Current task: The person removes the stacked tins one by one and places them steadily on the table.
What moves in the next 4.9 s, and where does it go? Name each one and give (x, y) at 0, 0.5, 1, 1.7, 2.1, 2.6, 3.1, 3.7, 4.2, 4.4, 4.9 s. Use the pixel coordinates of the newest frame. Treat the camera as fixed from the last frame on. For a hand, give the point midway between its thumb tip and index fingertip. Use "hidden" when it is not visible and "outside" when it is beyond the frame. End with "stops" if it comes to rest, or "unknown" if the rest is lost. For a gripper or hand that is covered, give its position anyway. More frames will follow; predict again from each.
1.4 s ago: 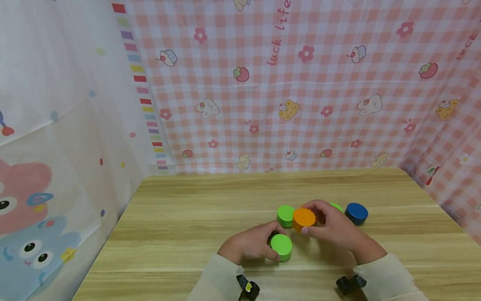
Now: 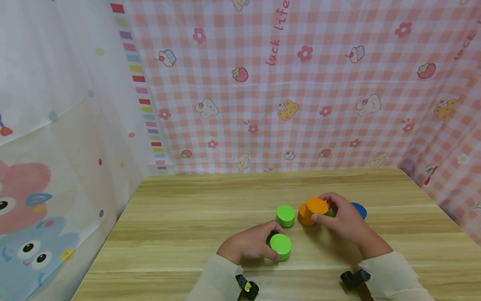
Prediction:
orange round tin: (316, 209) (325, 205) (332, 201) (342, 199) (347, 198) (356, 198) (368, 197) (380, 201) (379, 206) (378, 208) (379, 210)
right hand: (310, 204) (318, 201) (325, 198) (333, 195) (339, 194) (348, 193) (360, 193) (371, 197) (373, 201) (373, 201) (373, 205)

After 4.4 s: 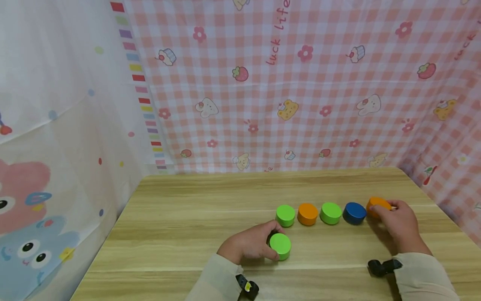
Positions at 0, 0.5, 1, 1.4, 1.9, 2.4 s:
green round tin: (280, 247) (280, 246) (279, 245) (270, 230) (261, 218) (257, 216)
left hand: (278, 244) (278, 244) (278, 242) (270, 228) (261, 214) (258, 211)

